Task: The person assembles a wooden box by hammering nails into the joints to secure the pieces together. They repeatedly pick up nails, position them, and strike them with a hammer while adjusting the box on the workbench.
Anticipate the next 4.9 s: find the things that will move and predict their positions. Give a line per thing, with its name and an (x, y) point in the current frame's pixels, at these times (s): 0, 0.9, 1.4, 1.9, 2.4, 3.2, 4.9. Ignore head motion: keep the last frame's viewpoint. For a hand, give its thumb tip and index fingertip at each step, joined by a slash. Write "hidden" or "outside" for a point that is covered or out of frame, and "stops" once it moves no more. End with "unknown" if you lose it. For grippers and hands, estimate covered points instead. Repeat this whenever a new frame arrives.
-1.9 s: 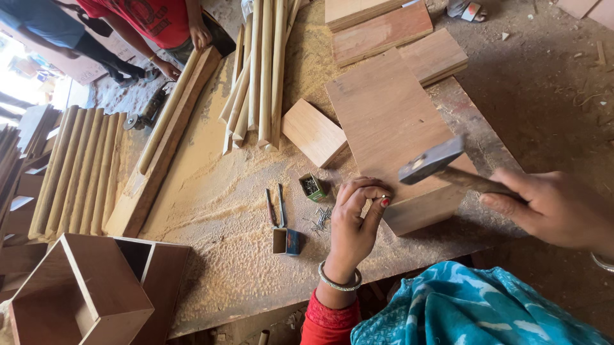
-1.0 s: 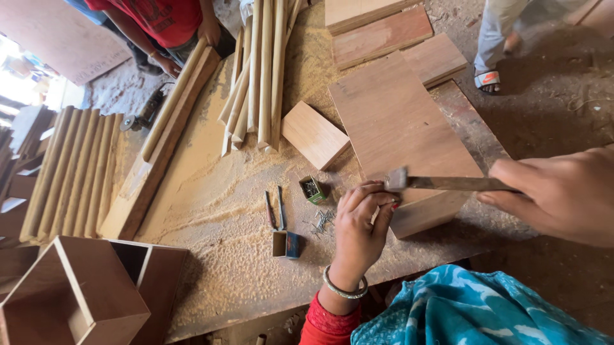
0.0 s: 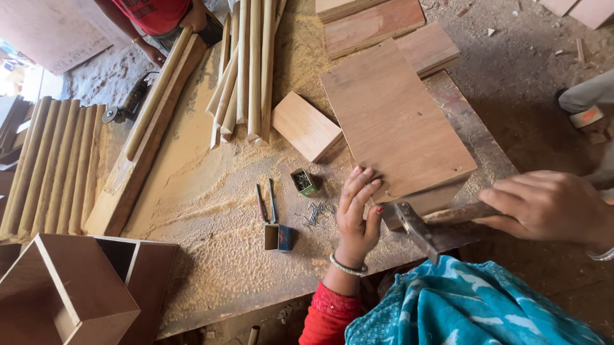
hammer with wooden handle: (453, 216) (462, 175) (548, 121) (433, 164) (445, 185) (442, 186) (469, 281)
left hand: (382, 202)/(378, 182) (384, 204)/(373, 185) (382, 205)/(374, 186) (379, 204)/(371, 186) (376, 206)/(369, 185) (375, 203)/(359, 179) (269, 147)/(250, 126)
right hand: (483, 223)/(487, 195) (487, 195)/(491, 178) (472, 203)/(480, 181) (493, 201)/(494, 177) (468, 210)/(476, 188) (482, 208)/(491, 184) (473, 203)/(465, 212)

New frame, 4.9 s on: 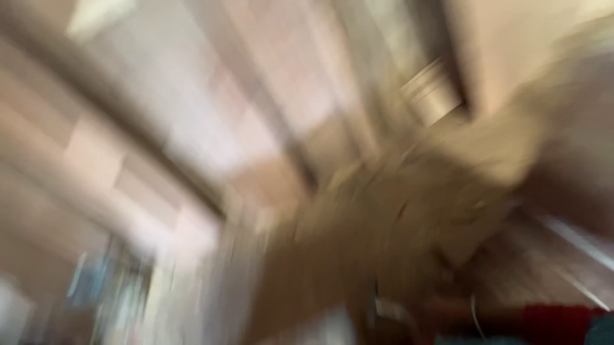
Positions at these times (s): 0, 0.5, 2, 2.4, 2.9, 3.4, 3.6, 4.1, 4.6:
hammer with wooden handle: (395, 310) (344, 271) (383, 282) stops
open four-sided wooden box frame: hidden (231, 301) (238, 304) (236, 310) (272, 238) (271, 236) (257, 266) (280, 307) (271, 315)
left hand: (174, 321)/(143, 315) (232, 282)/(200, 266) outside outside (295, 311)/(299, 286) (298, 317)/(300, 293) outside/(276, 335) outside outside
right hand: (373, 228)/(375, 237) (364, 245)/(375, 254) (323, 264)/(320, 259) (317, 267)/(309, 253) (338, 246)/(332, 241) (338, 242)/(330, 234) (338, 297)/(328, 286) (332, 266)/(309, 278) (354, 300)/(339, 307)

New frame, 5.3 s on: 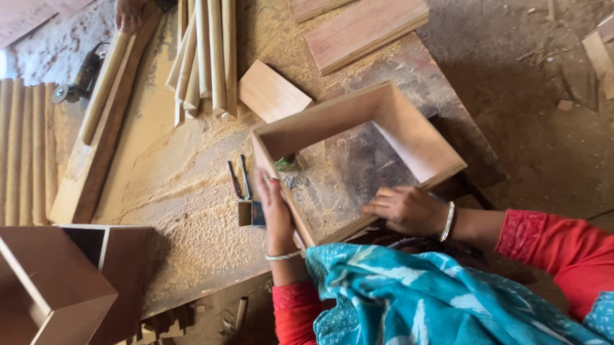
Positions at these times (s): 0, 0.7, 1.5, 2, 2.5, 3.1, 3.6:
hammer with wooden handle: (470, 187) (470, 187) hidden hidden hidden (456, 164) (416, 100)
open four-sided wooden box frame: (353, 163) (385, 138) (382, 120) (372, 129) (391, 137) (346, 155) (352, 158)
left hand: (271, 181)/(257, 168) (323, 186)/(307, 171) (297, 224)/(289, 211) (285, 272)/(286, 259) (336, 227)/(332, 210) (363, 195)/(349, 185) (383, 195)/(359, 185)
right hand: (388, 219)/(364, 208) (381, 203)/(371, 190) (366, 194)/(356, 177) (377, 178)/(369, 174) (489, 132)/(497, 121) (483, 193)/(492, 178) (441, 114)/(446, 106)

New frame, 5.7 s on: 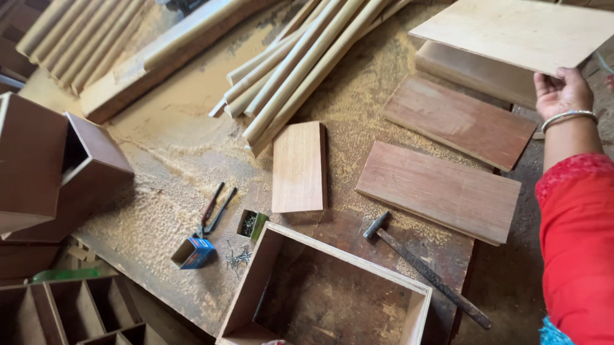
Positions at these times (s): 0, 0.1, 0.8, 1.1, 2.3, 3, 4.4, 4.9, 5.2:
hammer with wooden handle: (420, 266) (420, 266) (420, 266) (420, 266) (420, 266) (420, 266) (437, 297) (386, 250) (451, 338)
open four-sided wooden box frame: (328, 297) (328, 297) outside outside stops
large pale plywood sheet: (518, 34) (524, 35) (356, 307) outside outside outside outside outside outside
right hand: (561, 60)/(559, 59) (561, 67)/(562, 62) outside outside outside outside outside outside outside

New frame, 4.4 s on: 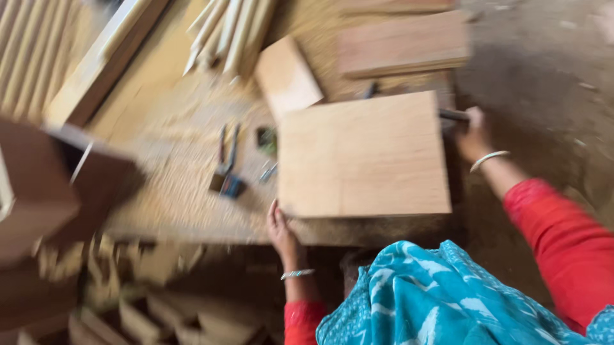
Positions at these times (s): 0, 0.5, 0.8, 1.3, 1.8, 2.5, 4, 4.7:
hammer with wooden handle: (445, 113) (374, 89) (438, 95) hidden hidden (474, 213) (580, 200) (570, 199)
large pale plywood sheet: (363, 156) (374, 148) stops
small bunch of nails: hidden hidden hidden hidden (270, 121) (308, 136) (332, 133) (332, 133)
left hand: (280, 210)/(279, 200) (274, 167)/(271, 160) (271, 134)/(273, 134) (271, 125)/(273, 128) (271, 123)/(272, 121) (307, 132)/(309, 130) (440, 186)/(438, 183) (454, 193)/(458, 189)
right hand: (457, 119)/(465, 106) (436, 108)/(444, 107) (475, 120)/(490, 130) (531, 201)/(522, 202) (539, 211)/(529, 209) (483, 209)/(485, 208) (536, 223)/(529, 222) (528, 225)/(524, 224)

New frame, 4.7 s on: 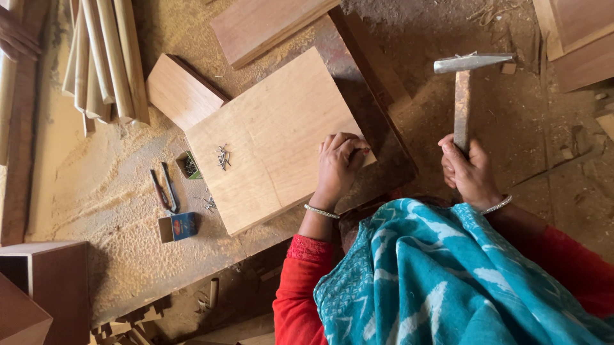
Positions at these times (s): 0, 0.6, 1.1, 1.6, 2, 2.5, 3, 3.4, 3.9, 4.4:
hammer with wooden handle: (461, 107) (454, 110) (421, 141) (417, 158) (418, 161) (418, 163) (418, 159) (385, 128) (373, 113) (373, 113)
left hand: (365, 152)/(365, 146) (364, 150)/(365, 145) (364, 149)/(365, 145) (365, 151)/(363, 145) (366, 152)/(363, 145) (368, 153)/(364, 147) (367, 152)/(365, 148) (345, 161)/(337, 145) (238, 223)/(227, 221) (236, 227)/(227, 223)
right hand: (445, 146)/(442, 145) (441, 150)/(439, 150) (435, 177)/(430, 176) (444, 182)/(446, 168) (442, 183)/(445, 165) (441, 184)/(446, 168) (443, 179)/(458, 171) (393, 145)/(399, 151) (384, 151)/(380, 134) (378, 149)/(372, 138)

